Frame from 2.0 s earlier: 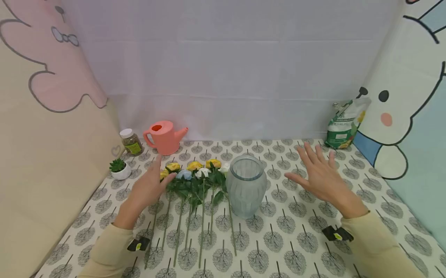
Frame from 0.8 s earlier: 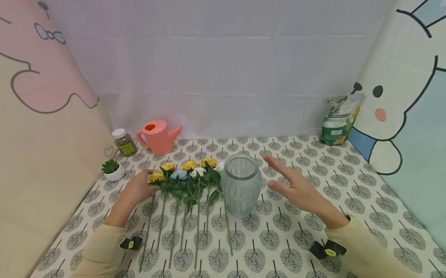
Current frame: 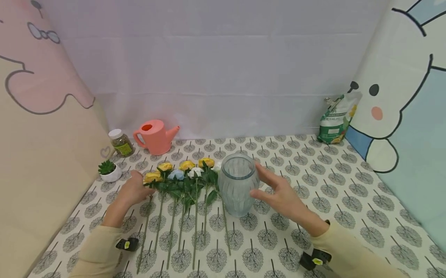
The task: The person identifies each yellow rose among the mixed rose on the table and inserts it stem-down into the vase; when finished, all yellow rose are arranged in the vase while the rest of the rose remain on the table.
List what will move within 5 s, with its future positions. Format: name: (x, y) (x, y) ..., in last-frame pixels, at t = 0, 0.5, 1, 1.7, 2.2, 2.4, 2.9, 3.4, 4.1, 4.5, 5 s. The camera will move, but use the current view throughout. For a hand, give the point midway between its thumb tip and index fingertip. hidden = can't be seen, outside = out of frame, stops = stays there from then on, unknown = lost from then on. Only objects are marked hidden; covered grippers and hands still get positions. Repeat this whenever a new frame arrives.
yellow rose with bare stem: (153, 178) (153, 178) (153, 178) (152, 177) (145, 168) (144, 163) (136, 151) (124, 143) (125, 126) (125, 116) (106, 109)
left hand: (147, 185) (148, 200) (150, 198) (152, 193) (143, 180) (143, 174) (138, 165) (126, 160) (134, 141) (135, 130) (120, 124)

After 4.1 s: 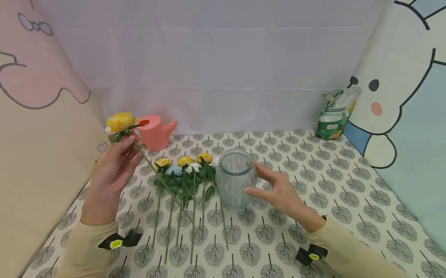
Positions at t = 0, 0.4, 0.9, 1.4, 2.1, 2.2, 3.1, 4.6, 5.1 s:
yellow rose with bare stem: (121, 123) (119, 112) (100, 105) (98, 99) (142, 102) (148, 103) (177, 112) (209, 127) (211, 130)
left hand: (130, 138) (131, 127) (115, 120) (118, 112) (158, 118) (164, 119) (189, 125) (214, 140) (215, 141)

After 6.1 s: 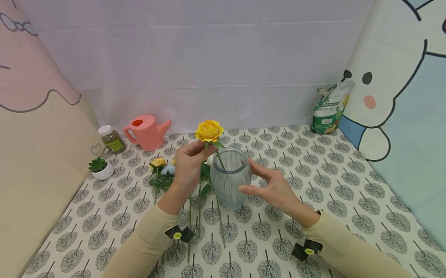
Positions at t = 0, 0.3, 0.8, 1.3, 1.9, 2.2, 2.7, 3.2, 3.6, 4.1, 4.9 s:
yellow rose with leafy stem: (157, 163) (157, 163) (157, 163) (157, 163) (157, 163) (157, 163) (157, 163) (156, 164) (152, 162) (150, 152) (142, 138)
left hand: (213, 143) (213, 145) (208, 146) (180, 145) (150, 156) (153, 167) (155, 172) (153, 173) (149, 171) (148, 162) (146, 150)

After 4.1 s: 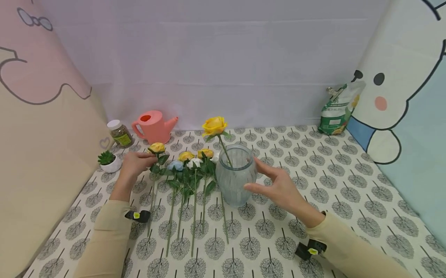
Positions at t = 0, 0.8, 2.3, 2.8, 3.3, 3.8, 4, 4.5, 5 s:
yellow rose with leafy stem: (157, 148) (151, 134) (111, 116) (101, 118) (86, 123) (94, 124) (99, 118) (133, 107) (159, 110)
left hand: (155, 157) (153, 146) (126, 128) (119, 126) (110, 125) (120, 127) (123, 124) (153, 117) (175, 119)

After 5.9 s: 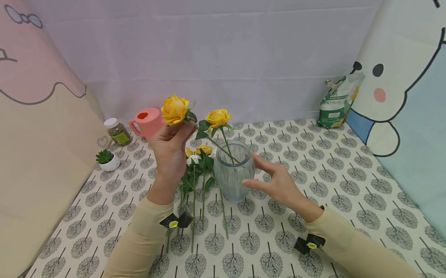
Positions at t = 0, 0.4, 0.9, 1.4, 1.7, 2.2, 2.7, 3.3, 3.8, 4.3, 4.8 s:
yellow rose with leafy stem: (175, 110) (184, 112) (195, 115) (199, 119) (204, 121) (209, 123) (211, 123) (217, 120) stops
left hand: (188, 123) (195, 123) (203, 128) (207, 130) (211, 133) (215, 135) (214, 138) (217, 137) (211, 136) (201, 145) (202, 160)

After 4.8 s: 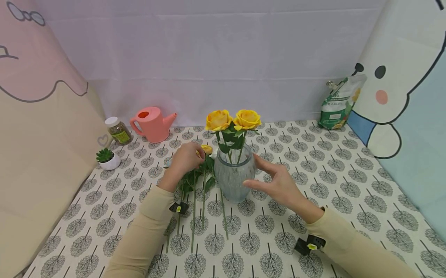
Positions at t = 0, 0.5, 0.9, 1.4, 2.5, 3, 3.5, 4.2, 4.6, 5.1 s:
yellow rose with leafy stem: (206, 150) (206, 150) (206, 149) (207, 149) (202, 125) (197, 113) (180, 105) (166, 104) (168, 107) (135, 109)
left hand: (202, 160) (203, 167) (203, 168) (204, 168) (200, 147) (198, 136) (188, 125) (176, 117) (173, 120) (152, 118)

